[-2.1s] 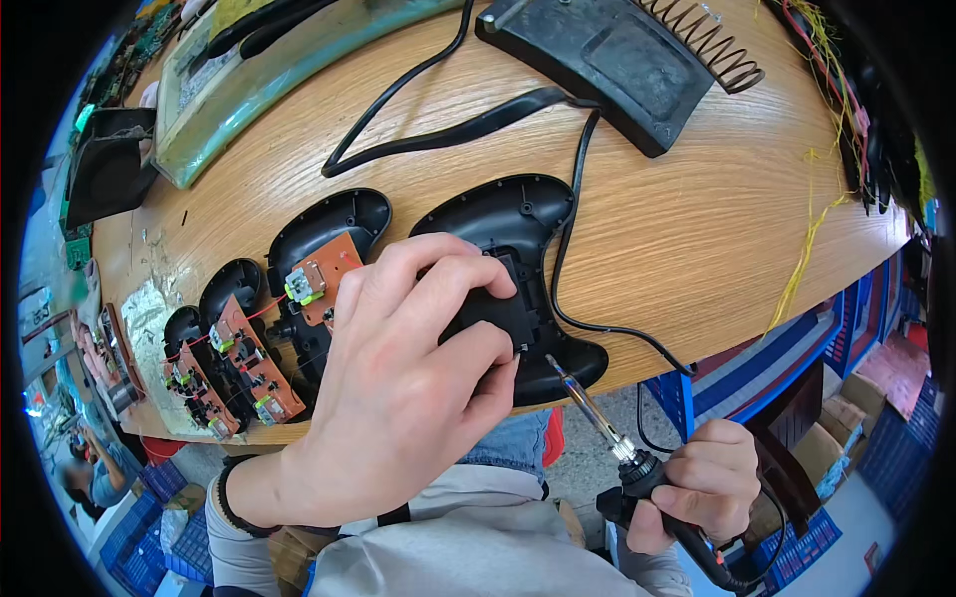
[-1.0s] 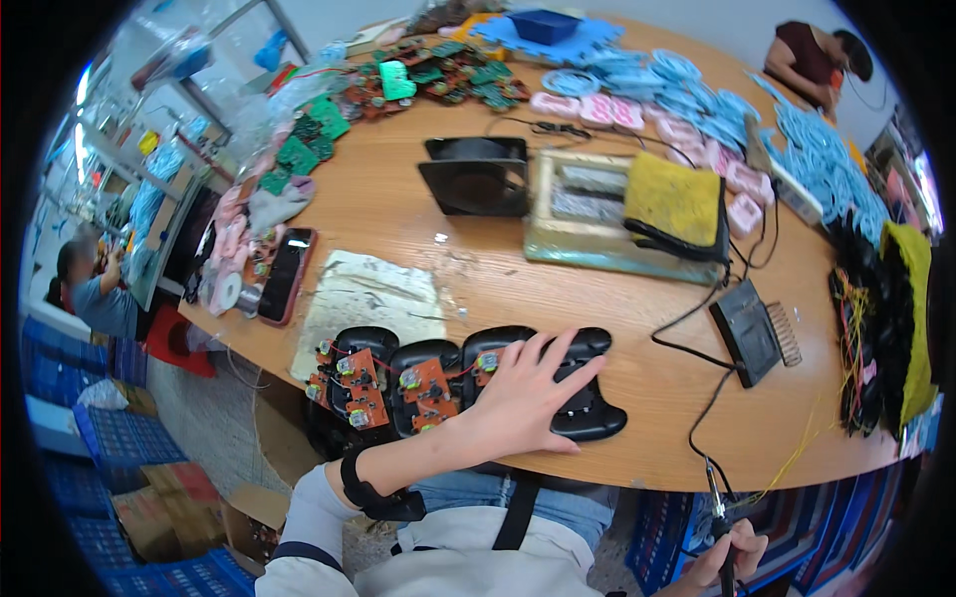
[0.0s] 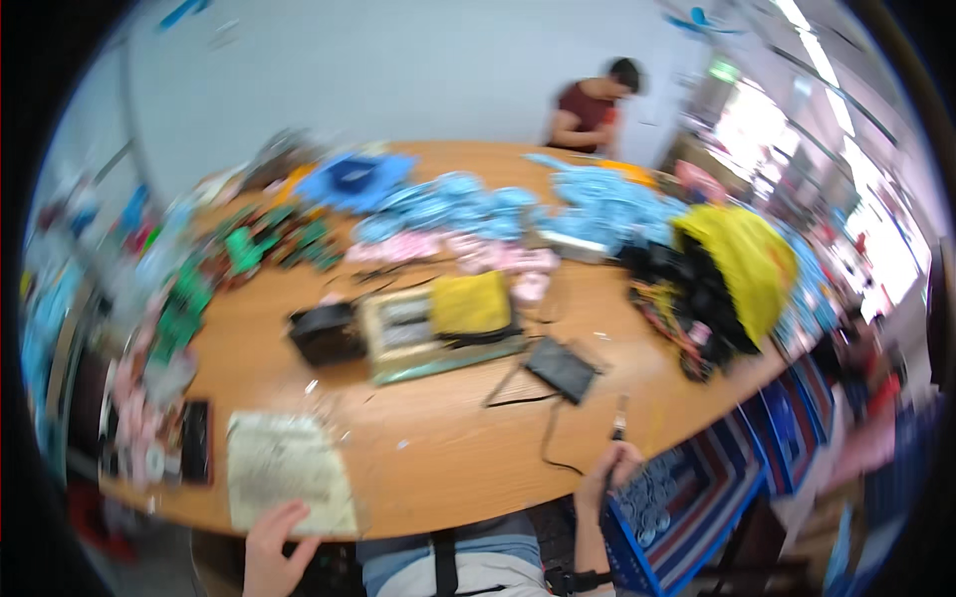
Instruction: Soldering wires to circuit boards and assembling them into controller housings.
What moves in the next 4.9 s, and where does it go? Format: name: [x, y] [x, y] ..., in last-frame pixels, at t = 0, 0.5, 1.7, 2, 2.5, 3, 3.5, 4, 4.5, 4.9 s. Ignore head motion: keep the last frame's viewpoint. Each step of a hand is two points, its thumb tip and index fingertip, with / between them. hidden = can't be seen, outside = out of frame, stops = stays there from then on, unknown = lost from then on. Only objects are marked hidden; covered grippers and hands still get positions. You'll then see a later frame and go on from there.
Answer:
soldering iron: [615, 440] [644, 452] [644, 443] [641, 445] [642, 455] [657, 443] [669, 440] [662, 447] [656, 444] [643, 450]
black controller shell: hidden hidden [684, 272] [687, 273] [648, 194] [377, 411] [350, 402] [383, 407] [455, 455] [493, 446]
black controller shell: hidden hidden hidden hidden hidden hidden hidden [352, 395] [352, 395] [376, 407]
black controller shell: hidden hidden hidden hidden [669, 222] [411, 437] [341, 435] [375, 435] stops
black controller shell: hidden hidden hidden hidden hidden [315, 410] [287, 398] [304, 404] stops
black controller shell: hidden hidden hidden hidden hidden [322, 402] [262, 401] [313, 422] stops
left hand: [318, 543]/[303, 516] [523, 420]/[527, 396] [638, 283]/[681, 278] [646, 280]/[675, 274] [580, 229]/[616, 211] [339, 485]/[355, 460] [329, 444]/[334, 425] [353, 431]/[360, 395] [435, 442]/[448, 430] [389, 410]/[401, 376]
right hand: [614, 446]/[616, 449] [632, 453]/[636, 456] [616, 470]/[623, 469] [622, 465]/[628, 464] [632, 458]/[632, 461] [649, 449]/[646, 451] [661, 449]/[658, 448] [656, 456]/[649, 459] [652, 456]/[642, 462] [639, 464]/[629, 472]

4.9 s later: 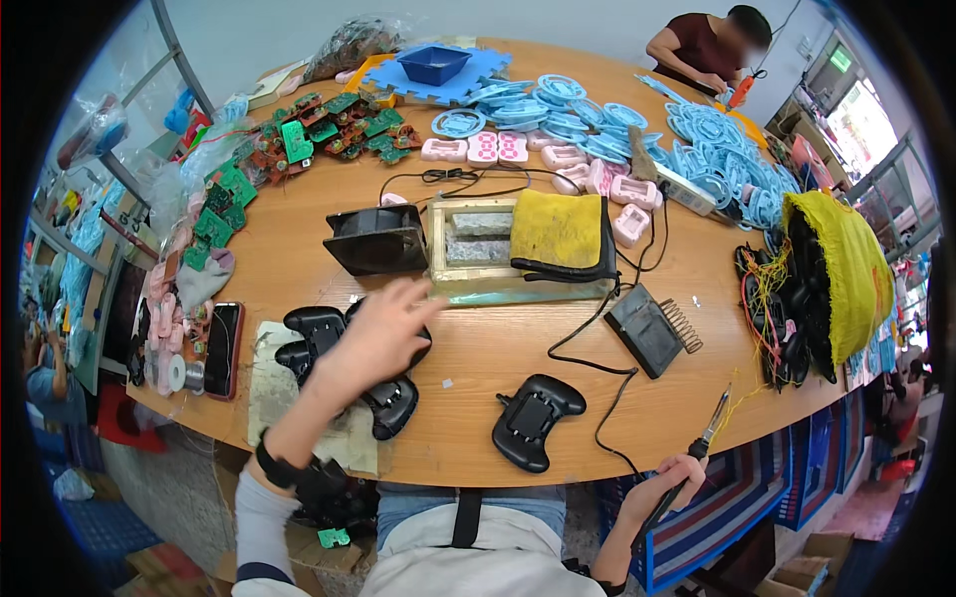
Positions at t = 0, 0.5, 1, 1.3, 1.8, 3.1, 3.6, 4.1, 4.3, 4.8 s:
soldering iron: [698, 448] [685, 443] [685, 442] [677, 437] [663, 439] [632, 432] [617, 428] [630, 425] [624, 423] [593, 422]
black controller shell: [406, 337] [400, 351] [430, 344] [493, 410] [509, 419] stops
black controller shell: [385, 400] [385, 400] [385, 400] [385, 400] [390, 428] [440, 420] stops
black controller shell: [318, 330] [318, 330] [318, 330] [318, 330] [318, 330] [276, 302] [345, 470] [368, 418] [380, 418] [381, 420]
left hand: [422, 339]/[442, 302] [403, 335]/[430, 317] [412, 321]/[410, 309] [484, 382]/[481, 366] [387, 403]/[405, 378] [303, 322]/[286, 269] [304, 420]/[363, 460] [347, 428]/[345, 437] [365, 438]/[348, 459] [195, 288]/[189, 295]
right hand: [689, 464]/[674, 467] [676, 462]/[661, 465] [675, 462]/[662, 462] [668, 459]/[655, 461] [652, 457]/[642, 459] [618, 453]/[616, 451] [602, 453]/[603, 447] [621, 443]/[615, 442] [612, 445]/[612, 442] [580, 447]/[582, 439]

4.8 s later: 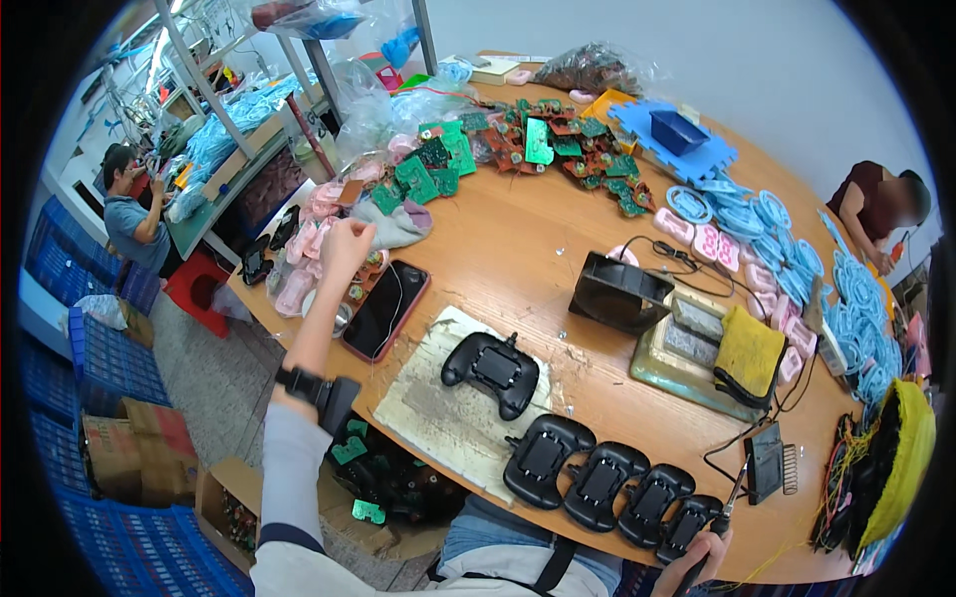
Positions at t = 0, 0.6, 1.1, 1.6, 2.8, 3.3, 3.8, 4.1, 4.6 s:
soldering iron: [719, 524] [722, 514] [716, 509] [723, 520] [631, 471] [638, 474] [590, 481] [594, 471] [620, 484]
piece of solder wire: hidden hidden hidden hidden [565, 536] [559, 510] [553, 502] [547, 492] [532, 443]
small pink plastic casing: [326, 197] [326, 197] [364, 208] [399, 234] stops
left hand: [374, 226]/[360, 229] [347, 228]/[357, 227] [352, 182]/[362, 178] [361, 235]/[371, 240] [537, 542]/[552, 533] [512, 520]/[516, 515] [544, 511]/[546, 505] [521, 493]/[522, 489] [511, 446]/[512, 439]
right hand: [702, 540]/[701, 534] [712, 533]/[704, 528] [711, 531]/[698, 522] [720, 538]/[727, 530] [591, 493]/[609, 491] [595, 501]/[621, 494] [559, 506]/[577, 497] [564, 498]/[582, 487] [626, 494]/[646, 489]

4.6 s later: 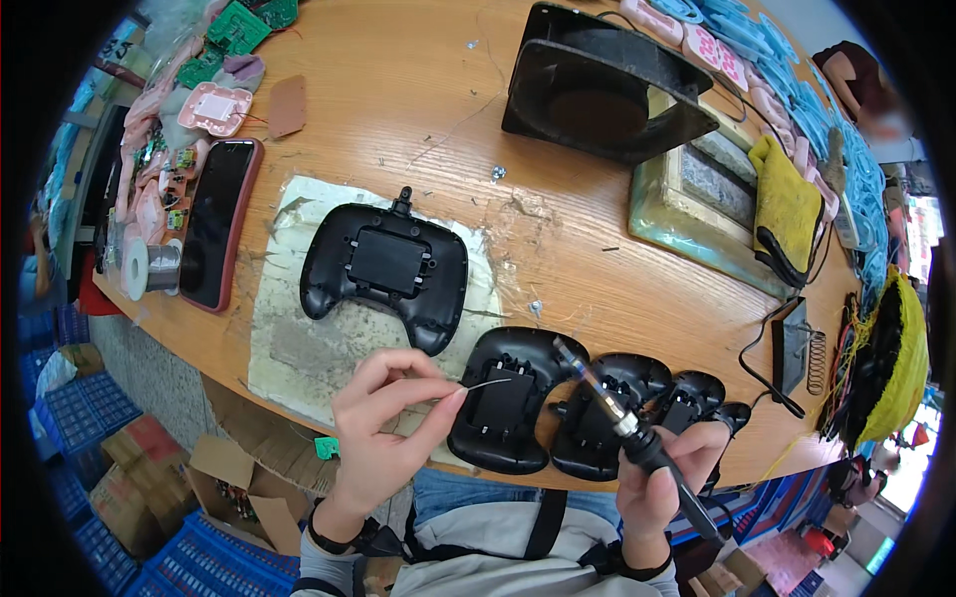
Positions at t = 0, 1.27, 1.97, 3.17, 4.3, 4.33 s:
soldering iron: [641, 445] [584, 443] [574, 456] [579, 507] [612, 523] [623, 520]
piece of solder wire: [484, 384] hidden [482, 380] [484, 443] [466, 452] [467, 452]
right hand: [657, 476]/[677, 442] [587, 466]/[620, 442] [566, 485]/[593, 466] [577, 530]/[594, 516] [595, 547]/[623, 534] [605, 547]/[633, 533]

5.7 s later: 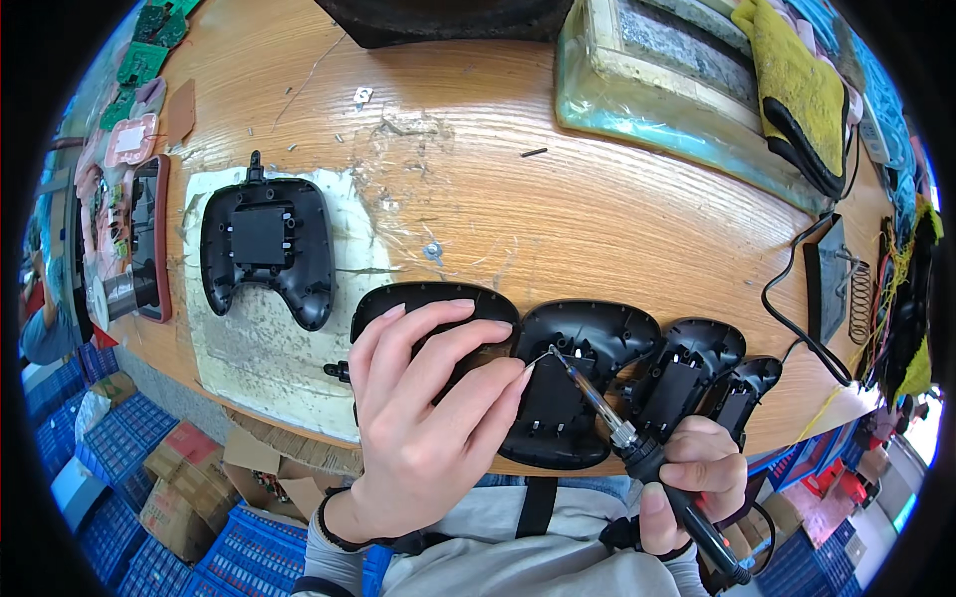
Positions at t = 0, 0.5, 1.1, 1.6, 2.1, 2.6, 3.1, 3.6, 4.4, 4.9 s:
soldering iron: [641, 457] [637, 455] [655, 509] [626, 508] [620, 508] [636, 520] [726, 483] [719, 455] stops
piece of solder wire: [539, 358] [541, 356] [542, 436] [543, 427] [543, 427] [524, 442] [642, 414] [652, 366] stops
left hand: [502, 385]/[503, 372] [500, 379]/[505, 374] [506, 451]/[513, 447] [514, 442]/[519, 439] [512, 445]/[519, 440] [483, 458]/[500, 448] [597, 448]/[608, 440] [615, 381]/[627, 373] [618, 386]/[626, 372] [623, 387]/[633, 369]
right hand: [637, 487]/[678, 467] [631, 489]/[669, 468] [646, 539]/[679, 524] [621, 531]/[643, 521] [616, 529]/[633, 525] [627, 539]/[651, 534] [717, 528]/[743, 505] [712, 484]/[743, 468] [715, 474]/[744, 458] [711, 476]/[741, 458]

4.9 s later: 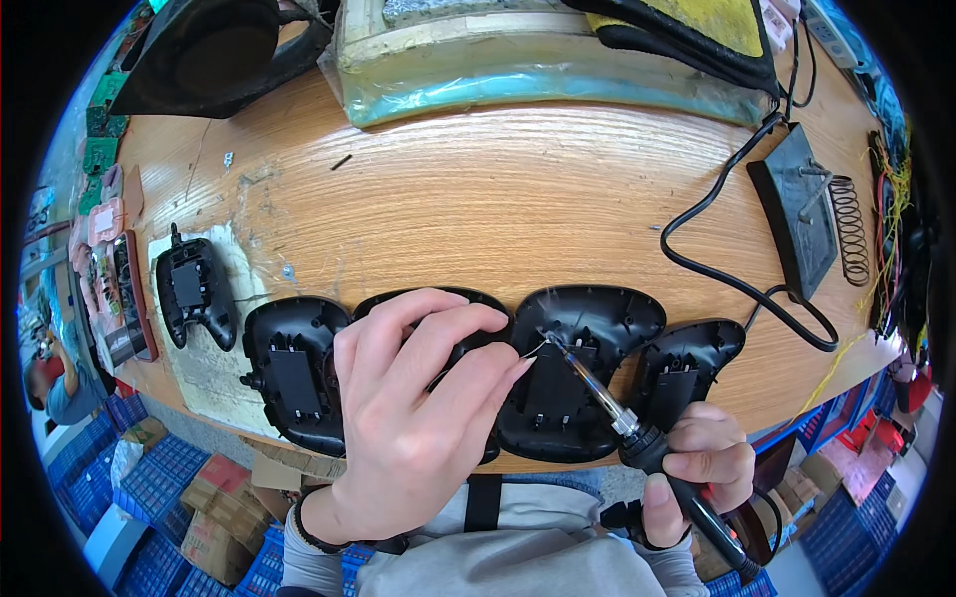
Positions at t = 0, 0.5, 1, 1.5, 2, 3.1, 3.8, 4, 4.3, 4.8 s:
soldering iron: [642, 445] [661, 483] [642, 500] [634, 498] [629, 501] [720, 464] [715, 458] [715, 461] [722, 481] [711, 496]
piece of solder wire: [533, 349] [532, 428] [546, 423] [545, 424] hidden [647, 377] [648, 374] [651, 374] [631, 433] [655, 432]
left hand: [499, 377]/[495, 358] [492, 445]/[490, 439] [510, 440]/[513, 431] [512, 439]/[514, 430] unknown
right hand: [635, 479]/[676, 457] [646, 515]/[680, 504] [635, 523]/[665, 511] [628, 522]/[653, 511] [623, 526]/[646, 516] [716, 492]/[749, 473] [709, 483]/[741, 463] [713, 484]/[741, 470] [709, 514]/[741, 498] [705, 519]/[731, 503]

